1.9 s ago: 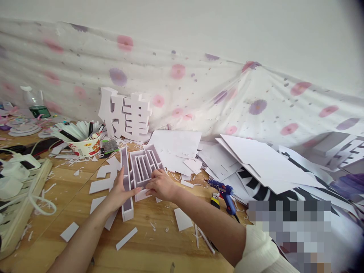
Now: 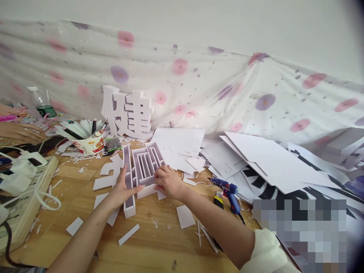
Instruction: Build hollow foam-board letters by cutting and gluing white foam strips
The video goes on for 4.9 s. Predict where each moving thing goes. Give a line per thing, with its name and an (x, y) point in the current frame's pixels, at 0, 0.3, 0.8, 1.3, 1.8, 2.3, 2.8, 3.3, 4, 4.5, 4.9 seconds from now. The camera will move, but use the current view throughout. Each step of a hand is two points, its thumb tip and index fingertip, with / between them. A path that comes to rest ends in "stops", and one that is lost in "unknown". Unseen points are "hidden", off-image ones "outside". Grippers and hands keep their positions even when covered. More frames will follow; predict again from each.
small white foam-board rectangle: (185, 216) (185, 216) (185, 216) (185, 216) (185, 216) (185, 216) (185, 216) (185, 216) (185, 216) (164, 187) (161, 190)
left hand: (143, 183)/(125, 165) (143, 183)/(125, 164) (144, 183)/(126, 165) (145, 181)/(125, 163) (147, 182)/(131, 158) (159, 158)/(154, 148) (161, 157)/(154, 148) (170, 163)/(164, 152) (153, 164)/(148, 170) (148, 165)/(143, 176) (151, 167)/(145, 175)
right hand: (156, 188)/(156, 186) (155, 188)/(156, 186) (155, 189)/(157, 188) (156, 189)/(156, 188) (156, 189)/(157, 188) (154, 190)/(153, 185) (167, 176)/(166, 173) (186, 183)/(178, 183) (189, 212)/(185, 209) (167, 188)/(167, 189) (163, 187)/(164, 189)

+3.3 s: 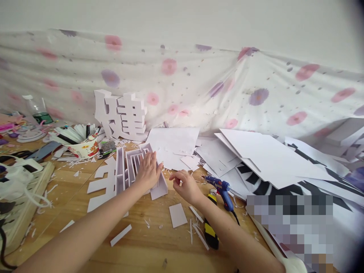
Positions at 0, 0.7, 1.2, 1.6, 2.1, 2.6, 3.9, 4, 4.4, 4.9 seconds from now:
small white foam-board rectangle: (178, 215) (178, 215) (157, 187) (154, 191) (154, 188) (154, 190) (154, 192) (154, 192) (154, 190) (176, 205)
left hand: (161, 163)/(156, 153) (143, 166)/(139, 171) (139, 167)/(134, 177) (142, 168)/(136, 177) (142, 169)/(136, 177) (142, 169)/(136, 178) (143, 170)/(138, 177) (144, 171)/(139, 177) (146, 176)/(144, 178) (144, 173)/(143, 178)
right hand: (178, 183)/(169, 182) (180, 211)/(176, 208) (158, 188)/(159, 189) (155, 187)/(156, 189) (151, 192)/(154, 192) (153, 194)/(156, 192) (153, 194)/(155, 194) (153, 194)/(155, 194) (156, 192)/(157, 192) (197, 202)/(198, 193)

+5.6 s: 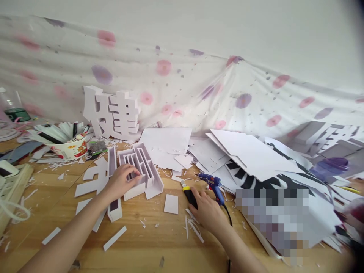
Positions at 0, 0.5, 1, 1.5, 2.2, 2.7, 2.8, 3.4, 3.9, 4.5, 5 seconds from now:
black and yellow utility knife: (192, 199) (197, 204) (197, 204) (197, 204) (191, 199) (176, 192) (163, 194) (150, 196) stops
left hand: (141, 175)/(138, 177) (140, 175)/(138, 176) (140, 174)/(139, 175) (140, 174)/(139, 176) (138, 175)/(138, 176) (140, 182)/(139, 180) (141, 186)/(140, 184) (139, 185)/(137, 191) stops
right hand: (193, 203)/(192, 189) (285, 228)/(296, 224) (290, 241)/(302, 236) (253, 221)/(256, 209) (189, 199)/(189, 189) (177, 195)/(173, 182) (165, 197)/(161, 181) (156, 203)/(148, 183) (157, 205)/(148, 183) (160, 213)/(150, 191) (158, 212)/(149, 188)

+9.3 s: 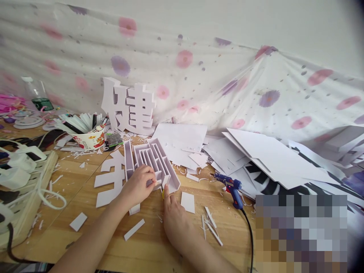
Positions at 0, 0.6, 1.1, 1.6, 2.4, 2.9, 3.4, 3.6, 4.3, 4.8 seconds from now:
black and yellow utility knife: (163, 194) (164, 194) (163, 196) (162, 195) (162, 196) (164, 197) (163, 197) (163, 196) (163, 198) (204, 199)
right hand: (172, 212)/(165, 187) (172, 211)/(166, 185) (170, 212)/(164, 188) (168, 214)/(164, 187) (167, 212)/(163, 188) (168, 214)/(165, 187) (167, 213)/(164, 186) (167, 212)/(165, 186) (168, 218)/(161, 194) (202, 196)/(197, 179)

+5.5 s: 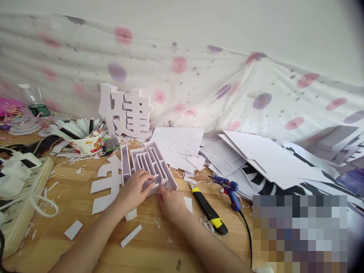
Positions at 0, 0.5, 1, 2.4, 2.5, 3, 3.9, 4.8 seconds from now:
small white foam-board rectangle: (188, 203) (188, 203) (188, 203) (160, 185) (160, 185) (160, 187) (184, 187) (207, 183)
left hand: (152, 182)/(154, 181) (152, 181)/(155, 182) (152, 182)/(154, 182) (154, 183)/(157, 184) (154, 184)/(157, 183) (150, 186)/(160, 179) (179, 181)/(177, 182) (198, 184)/(194, 189)
right hand: (162, 195)/(160, 194) (168, 200)/(165, 199) (164, 210)/(162, 213) (162, 190)/(163, 195) (161, 190)/(162, 195) (163, 197)/(161, 198) (190, 190)/(192, 185) (205, 190)/(208, 196)

